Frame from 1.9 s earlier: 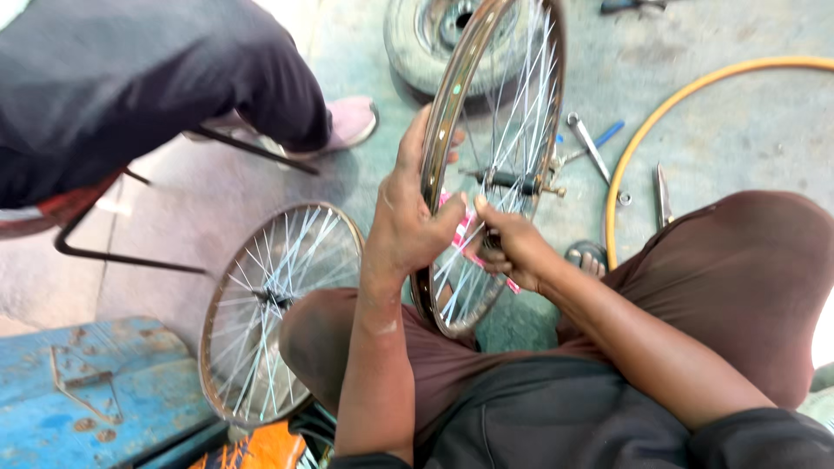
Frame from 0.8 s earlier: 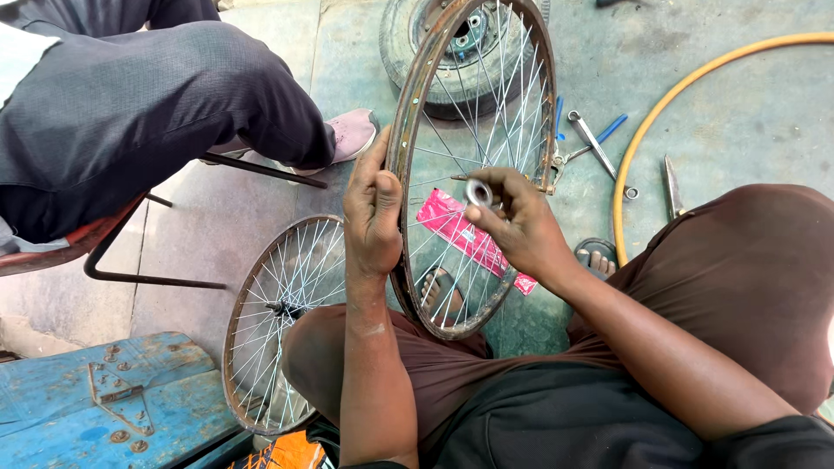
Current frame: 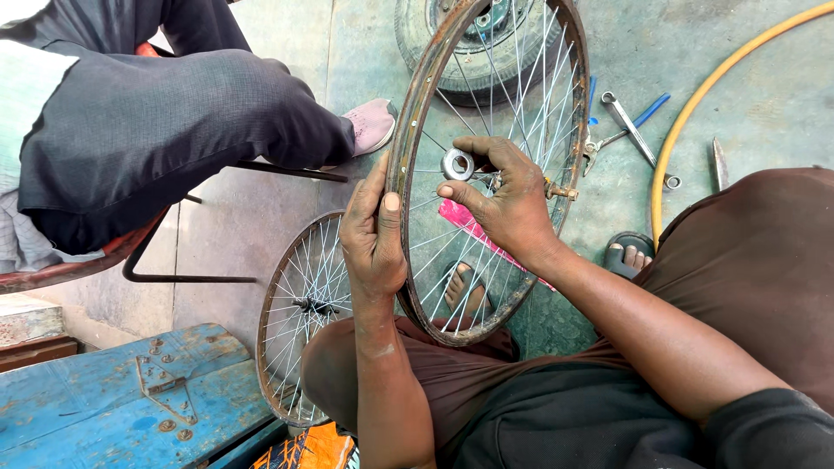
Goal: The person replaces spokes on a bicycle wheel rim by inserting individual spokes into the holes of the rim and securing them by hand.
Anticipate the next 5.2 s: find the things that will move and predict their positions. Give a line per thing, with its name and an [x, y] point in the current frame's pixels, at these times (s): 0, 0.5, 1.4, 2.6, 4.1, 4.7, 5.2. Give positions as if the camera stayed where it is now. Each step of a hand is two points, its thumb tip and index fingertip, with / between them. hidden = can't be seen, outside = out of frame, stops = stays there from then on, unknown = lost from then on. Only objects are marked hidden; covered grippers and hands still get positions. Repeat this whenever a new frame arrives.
rusty spoked bicycle wheel: [490, 169] [501, 167] [504, 153] [491, 194] [514, 190] [503, 194] [498, 196]
round metal spoke wrench: [457, 164] [440, 171] [437, 167] [515, 161] [511, 177] [505, 172] [500, 169]
left hand: [392, 194]/[387, 153] [401, 197]/[393, 155] [401, 193]/[399, 149] [434, 212]/[428, 171] [442, 214]/[445, 169] [442, 206]/[441, 164] [433, 207]/[429, 165]
right hand: [440, 193]/[460, 145] [434, 202]/[443, 153] [432, 187]/[438, 168] [520, 131]/[499, 148] [506, 194]/[494, 172] [474, 189]/[485, 172] [480, 187]/[490, 158]

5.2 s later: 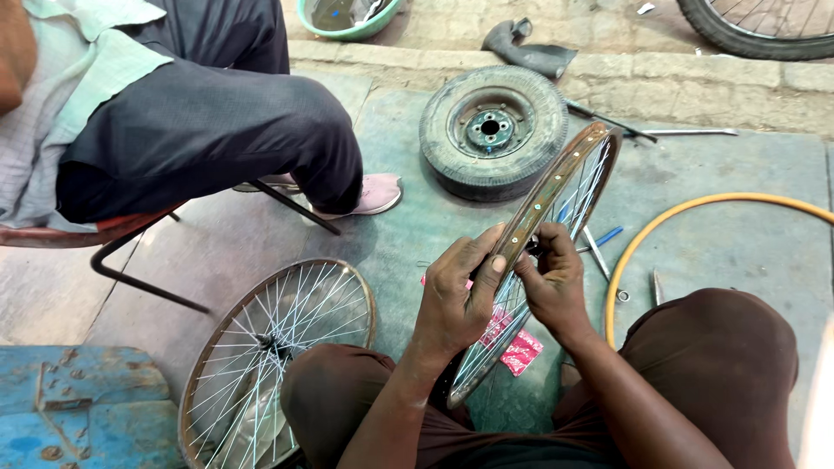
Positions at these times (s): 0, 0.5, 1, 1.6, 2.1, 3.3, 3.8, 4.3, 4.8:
rusty spoked bicycle wheel: [537, 263] [537, 256] [528, 249] [516, 251] [508, 257] [497, 274] [495, 280] [505, 282] [513, 275]
round metal spoke wrench: [532, 246] [521, 231] [589, 214] [628, 227] hidden hidden hidden hidden hidden
left hand: [497, 254]/[498, 222] [489, 248]/[489, 219] [459, 227]/[459, 208] [458, 220]/[458, 202] [479, 232]/[478, 211] [475, 257]/[472, 256] [478, 255]/[476, 255] [481, 270]/[480, 263] [490, 264]/[485, 259]
right hand: [513, 256]/[523, 236] [536, 234]/[524, 231] [593, 229]/[602, 208] [655, 215]/[636, 215] [564, 236]/[574, 238] [554, 283]/[561, 292] [554, 292]/[577, 276] [564, 282]/[570, 300] [571, 273]/[576, 294]

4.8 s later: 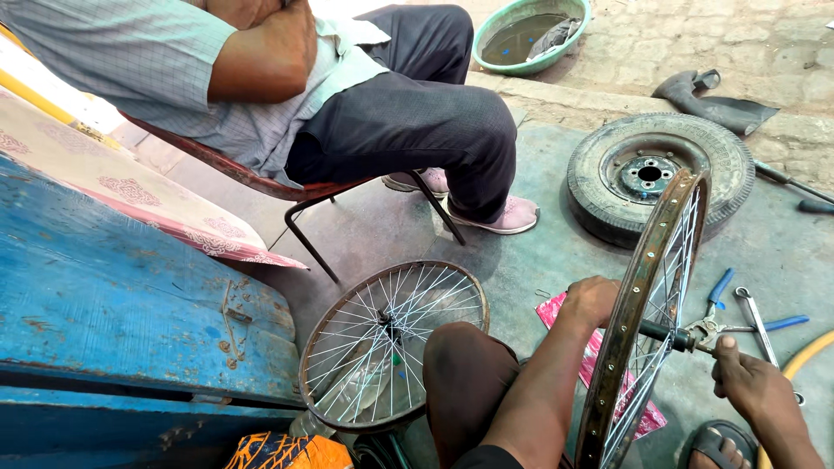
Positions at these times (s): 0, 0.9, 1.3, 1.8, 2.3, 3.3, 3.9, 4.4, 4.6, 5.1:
rusty spoked bicycle wheel: [648, 328] [667, 326] [667, 324] [664, 330] [665, 328] [669, 342] stops
left hand: [625, 309]/[618, 302] [621, 322]/[628, 314] [623, 318]/[629, 311] [618, 310]/[624, 308] [616, 319]/[626, 313] [590, 241]/[491, 187] [619, 327]/[630, 325] [615, 315]/[626, 310] [637, 319]/[640, 312] [623, 318]/[638, 312]
right hand: [724, 345]/[721, 372] [711, 346]/[719, 354] [726, 350]/[727, 368] [723, 353]/[732, 359] [733, 347]/[731, 376] [719, 364]/[728, 364] [730, 369]/[723, 380] [737, 354]/[735, 363] [742, 351]/[733, 375] [734, 351]/[735, 367]

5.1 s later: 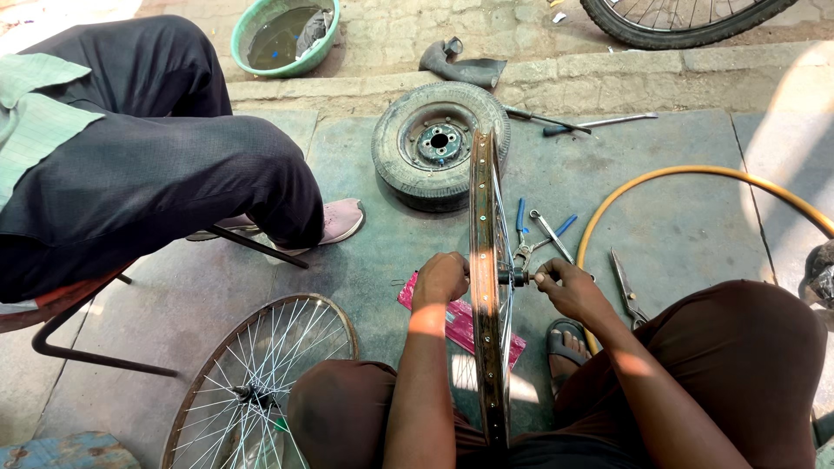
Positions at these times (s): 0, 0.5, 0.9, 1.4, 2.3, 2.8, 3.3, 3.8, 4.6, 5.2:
rusty spoked bicycle wheel: [493, 280] [489, 280] [487, 281] [497, 277] [510, 266] [544, 222] [512, 245] [505, 250] stops
left hand: [456, 282]/[465, 270] [455, 283]/[465, 272] [455, 283]/[461, 273] [451, 285]/[461, 279] [460, 278]/[465, 233] [523, 263]/[480, 202] [455, 222]/[442, 217] [451, 231]/[438, 223] stops
right hand: [536, 269]/[543, 280] [537, 267]/[543, 280] [534, 271]/[538, 278] [535, 267]/[539, 281] [522, 273]/[534, 259] [555, 219]/[572, 221] [537, 236]/[547, 239] [534, 224]/[534, 224] stops

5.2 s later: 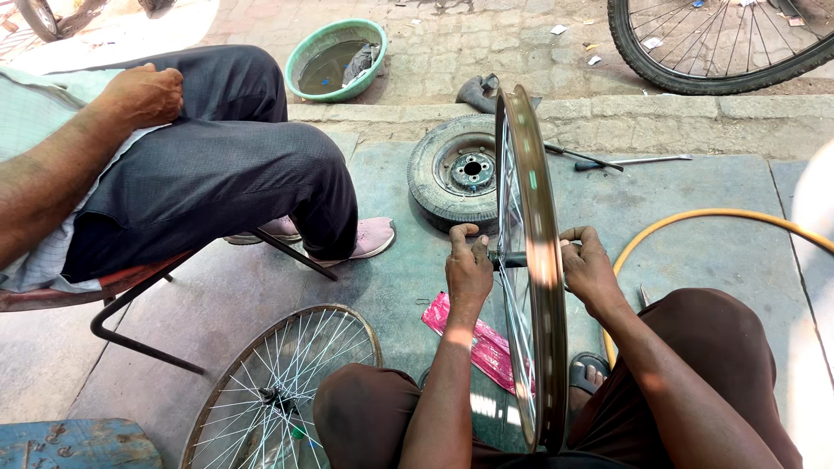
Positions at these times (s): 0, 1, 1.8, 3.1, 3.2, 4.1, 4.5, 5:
rusty spoked bicycle wheel: [530, 262] [532, 260] [520, 271] [473, 237] [468, 241] [503, 248] [489, 237] [480, 234]
left hand: [483, 237]/[473, 230] [486, 235]/[476, 230] [490, 247]/[486, 245] [437, 244]/[407, 187] [435, 247]/[404, 190] [443, 319]/[427, 275] [432, 267]/[417, 239] [406, 239]/[412, 238]
right hand: [562, 242]/[563, 242] [563, 239]/[562, 239] [556, 256]/[558, 262] unknown

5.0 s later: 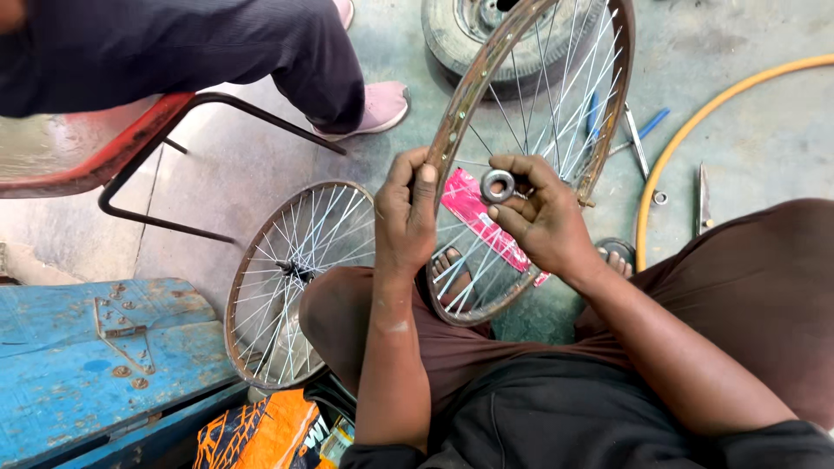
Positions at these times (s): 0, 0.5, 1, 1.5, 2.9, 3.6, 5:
rusty spoked bicycle wheel: [532, 159] [542, 160] [543, 160] [555, 161] [555, 195] [550, 201] [550, 176]
round metal spoke wrench: [498, 185] [504, 177] [509, 168] [496, 178] [510, 201] [502, 191] [492, 192]
left hand: [430, 167]/[440, 159] [445, 175]/[456, 165] [448, 178]/[460, 167] [466, 179]/[469, 151] [486, 188]/[489, 221] [488, 179]/[489, 202] [473, 176]/[473, 206]
right hand: [492, 213]/[496, 165] [492, 203]/[506, 154] [491, 193]/[516, 156] [480, 200]/[514, 164] [505, 204]/[501, 184] [510, 172]/[515, 202] [479, 208]/[493, 167]

